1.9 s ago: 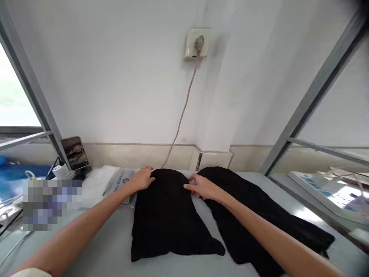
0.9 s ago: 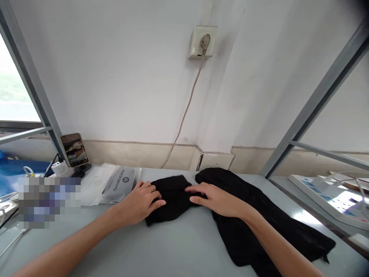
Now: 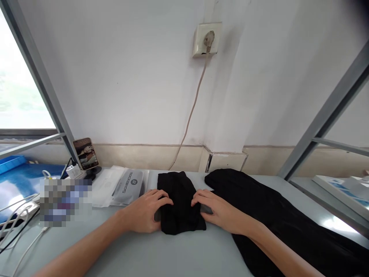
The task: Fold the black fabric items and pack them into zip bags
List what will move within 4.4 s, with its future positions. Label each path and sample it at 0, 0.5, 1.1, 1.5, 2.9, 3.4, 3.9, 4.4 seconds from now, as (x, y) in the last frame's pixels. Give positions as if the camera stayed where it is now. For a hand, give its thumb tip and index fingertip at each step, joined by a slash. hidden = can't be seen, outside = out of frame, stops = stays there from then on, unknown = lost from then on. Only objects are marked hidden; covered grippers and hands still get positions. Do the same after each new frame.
black fabric balaclava: (180, 203) (177, 195) (182, 209) (182, 211) (195, 219) (199, 226) (202, 226) (201, 215)
frosted ROCKBROS zip bag: hidden hidden hidden hidden hidden (114, 184) (117, 178) (154, 198)
filled ROCKBROS zip bag: (128, 187) (128, 187) (128, 187) (128, 187) (130, 191) (143, 192) stops
left hand: (162, 222)/(175, 208) (166, 201)/(163, 209) (167, 192)/(166, 194) (162, 194)/(162, 187) (134, 175)/(132, 174) (124, 185)/(122, 178) (121, 170)/(120, 175) (164, 184)/(153, 187)
right hand: (203, 212)/(193, 211) (196, 237)/(187, 208) (192, 193)/(190, 194) (192, 193)/(190, 190) (197, 217)/(193, 200) (190, 209)/(197, 208) (197, 211)/(194, 195) (196, 197)/(191, 193)

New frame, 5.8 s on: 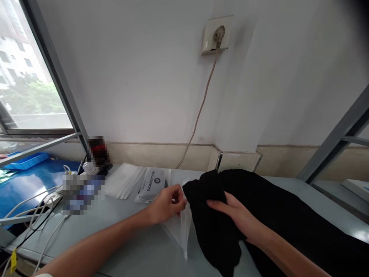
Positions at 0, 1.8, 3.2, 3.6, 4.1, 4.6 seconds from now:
black fabric balaclava: (213, 222) (207, 238) (218, 240) (200, 198) (195, 193) (197, 192)
frosted ROCKBROS zip bag: (179, 222) (172, 199) (187, 211) (176, 190) (180, 193) (188, 196)
left hand: (188, 206)/(181, 202) (189, 206)/(195, 204) (191, 205)/(187, 186) (178, 181)/(169, 172) (181, 185)/(175, 181) (187, 193)/(183, 185)
right hand: (203, 199)/(200, 197) (191, 210)/(189, 212) (196, 199)/(193, 212) (199, 190)/(198, 185) (207, 183)/(205, 185) (208, 182)/(204, 176)

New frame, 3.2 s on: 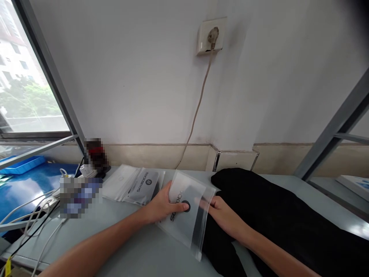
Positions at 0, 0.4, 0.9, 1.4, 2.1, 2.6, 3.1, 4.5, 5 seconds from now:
black fabric balaclava: (216, 240) (199, 198) (193, 193) (195, 192) (198, 216) (205, 222) (198, 206) (185, 200) (192, 188)
frosted ROCKBROS zip bag: (186, 212) (174, 190) (178, 193) (187, 196) (195, 218) (205, 222) (198, 206) (185, 200) (192, 186)
left hand: (190, 206)/(186, 187) (176, 182)/(168, 172) (179, 185)/(174, 182) (185, 193)/(182, 185) (182, 187)/(185, 202) (188, 196)/(194, 209) (197, 209)/(194, 197) (185, 194)/(187, 192) (172, 179)/(178, 180)
right hand: (194, 199)/(191, 212) (197, 190)/(197, 185) (205, 183)/(203, 185) (206, 181)/(202, 176) (197, 199)/(194, 201) (196, 206)/(192, 204) (200, 200)/(194, 195) (201, 201)/(187, 190) (214, 177)/(214, 178)

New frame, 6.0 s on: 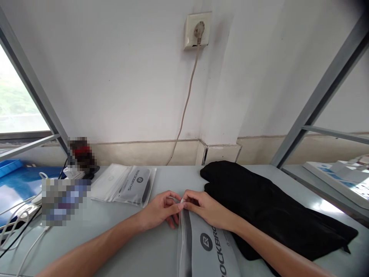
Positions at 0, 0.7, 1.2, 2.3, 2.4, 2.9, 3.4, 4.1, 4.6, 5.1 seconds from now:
black fabric balaclava: (206, 245) (194, 239) (207, 200) (168, 180) (167, 178) (140, 187) (133, 183) stops
frosted ROCKBROS zip bag: (206, 245) (194, 239) (206, 200) (167, 179) (166, 177) (140, 187) (133, 183) stops
left hand: (185, 203)/(183, 202) (186, 205)/(178, 209) (179, 196)/(174, 202) (160, 176)/(150, 170) (158, 173)/(151, 167) (138, 175)/(145, 172) (136, 175)/(136, 175) (143, 177)/(146, 166) (144, 179)/(147, 169) (144, 180)/(148, 171)
right hand: (182, 202)/(186, 208) (186, 190)/(190, 198) (211, 165)/(213, 171) (191, 194)/(187, 199) (188, 200)/(183, 202) (183, 196)/(181, 202) (181, 197)/(180, 204) (182, 199)/(181, 207) (182, 202)/(184, 210) (181, 204)/(183, 213)

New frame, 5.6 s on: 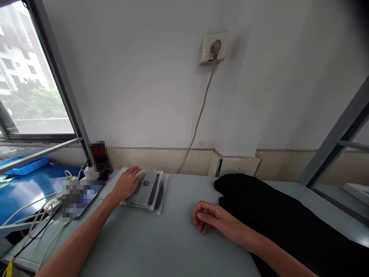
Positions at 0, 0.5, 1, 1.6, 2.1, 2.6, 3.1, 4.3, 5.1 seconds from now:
black fabric balaclava: (287, 222) (287, 222) (287, 222) (287, 222) (296, 232) (293, 235) stops
left hand: (143, 175)/(143, 169) (159, 193)/(163, 180) (159, 191)/(163, 180) unknown
right hand: (195, 213)/(196, 223) (222, 188)/(226, 178) (240, 180)/(235, 178) (238, 184)/(231, 180) (249, 173)/(242, 167) (238, 185)/(236, 184) (237, 182)/(234, 179) (241, 182)/(236, 174) (242, 182)/(239, 180)

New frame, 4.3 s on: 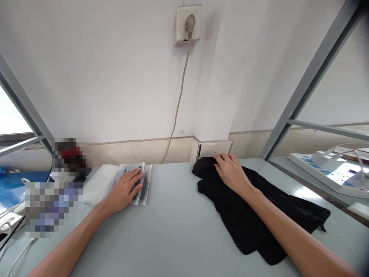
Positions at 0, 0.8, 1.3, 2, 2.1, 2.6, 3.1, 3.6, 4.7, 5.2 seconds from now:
black fabric balaclava: (255, 201) (255, 201) (255, 201) (255, 201) (255, 201) (255, 201) (255, 201) (255, 201) (224, 206) (206, 205)
right hand: (217, 164)/(212, 157) (218, 164)/(215, 162) (216, 166)/(215, 166) (208, 169)/(210, 170) (207, 168)/(210, 170) (207, 169)/(209, 170) (207, 170)/(209, 171) (205, 172)/(207, 173) (196, 178)/(187, 179) (196, 155)/(201, 161)

